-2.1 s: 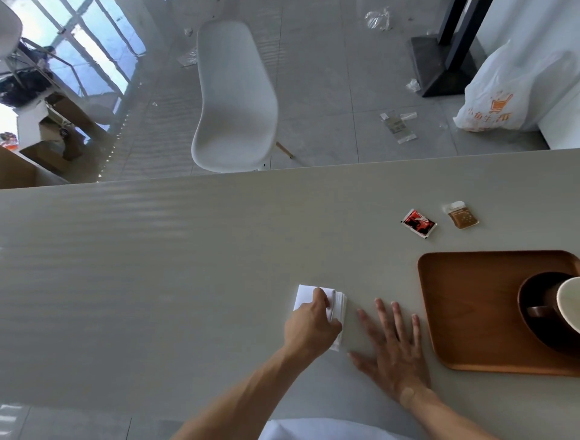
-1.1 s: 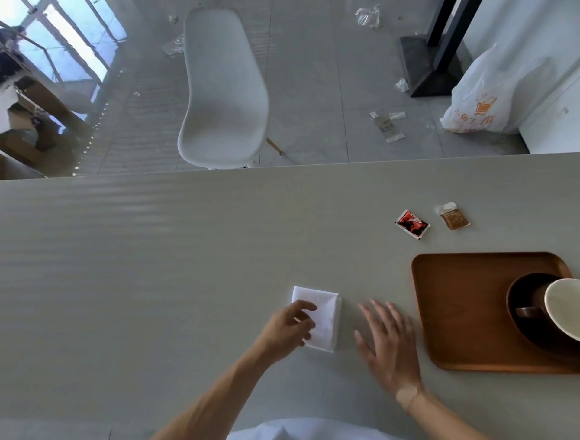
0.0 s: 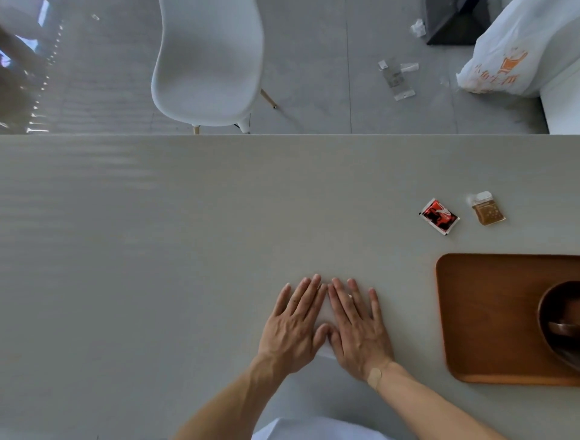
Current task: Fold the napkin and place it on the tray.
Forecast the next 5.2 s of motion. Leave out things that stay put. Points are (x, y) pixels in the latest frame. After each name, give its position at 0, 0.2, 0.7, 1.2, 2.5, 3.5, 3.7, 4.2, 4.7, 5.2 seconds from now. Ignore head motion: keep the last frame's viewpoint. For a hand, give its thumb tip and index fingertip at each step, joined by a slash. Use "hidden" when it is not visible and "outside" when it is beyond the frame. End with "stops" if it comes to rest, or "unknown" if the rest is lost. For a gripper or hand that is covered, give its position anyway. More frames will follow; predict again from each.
white cloth napkin: (324, 318) (324, 318) (324, 318) (324, 318) (338, 438) (503, 381) (504, 366) (481, 340) (480, 344) (484, 346)
left hand: (324, 320)/(319, 286) (324, 320)/(319, 285) (309, 350)/(304, 314) (316, 352)/(304, 312) (312, 433)/(314, 417) (484, 396)/(474, 381) (493, 382)/(480, 369) (470, 368)/(461, 334) (467, 365)/(458, 322) (472, 365)/(467, 330)
right hand: (328, 322)/(335, 286) (329, 321)/(335, 287) (335, 341)/(341, 300) (331, 337)/(334, 295) outside outside/(558, 376) (564, 419)/(555, 350) (525, 365)/(524, 320) (516, 362)/(513, 324) (506, 385)/(510, 345)

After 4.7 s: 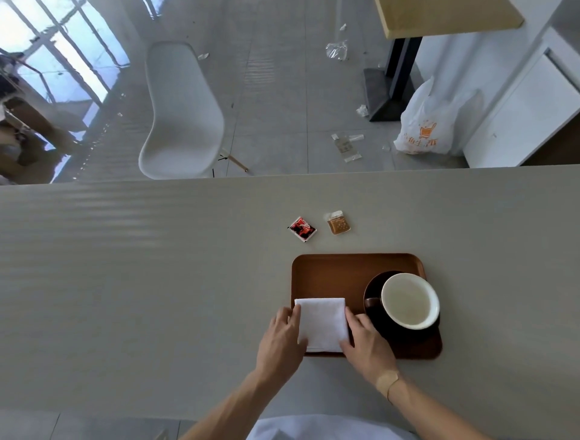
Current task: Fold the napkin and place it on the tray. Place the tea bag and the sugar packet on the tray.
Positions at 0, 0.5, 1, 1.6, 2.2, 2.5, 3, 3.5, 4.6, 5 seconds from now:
left hand: (302, 338)/(299, 303) (304, 337)/(303, 308) (307, 337)/(308, 305) (311, 341)/(308, 309) (300, 360)/(303, 343) (303, 357)/(303, 345) (297, 364)/(298, 351) (302, 355)/(299, 345) (306, 225)/(287, 225) (306, 230)/(297, 220)
right hand: (342, 335)/(347, 307) (333, 355)/(336, 320) (331, 342)/(326, 310) (335, 342)/(331, 313) (349, 372)/(338, 346) (355, 372)/(339, 346) (349, 376)/(332, 350) (341, 385)/(330, 350) (340, 228)/(340, 205) (340, 228)/(334, 210)

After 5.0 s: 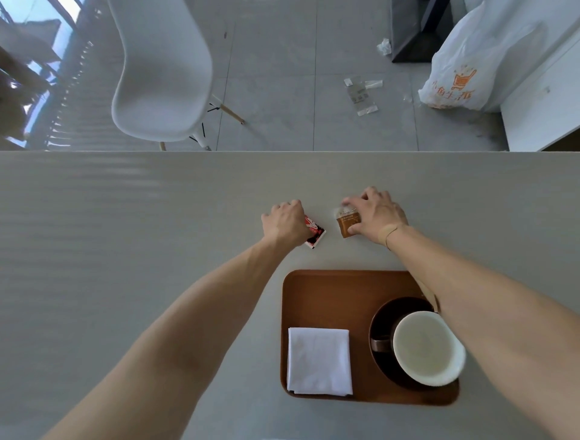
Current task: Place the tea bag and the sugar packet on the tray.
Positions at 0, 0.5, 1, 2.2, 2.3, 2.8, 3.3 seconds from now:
red and black tea bag packet: (310, 232) (305, 232) (298, 262) (305, 296) stops
brown sugar packet: (348, 222) (353, 229) (336, 270) (330, 298) stops
left hand: (308, 229)/(297, 215) (289, 229)/(295, 215) (288, 253)/(295, 244) (307, 299)/(306, 281) (306, 305)/(306, 280) (307, 310)/(303, 278) (307, 310)/(304, 278)
right hand: (351, 228)/(346, 204) (354, 229)/(355, 216) (340, 265)/(338, 257) (329, 302)/(324, 279) (330, 306)/(324, 279) (333, 309)/(326, 280) (333, 310)/(326, 280)

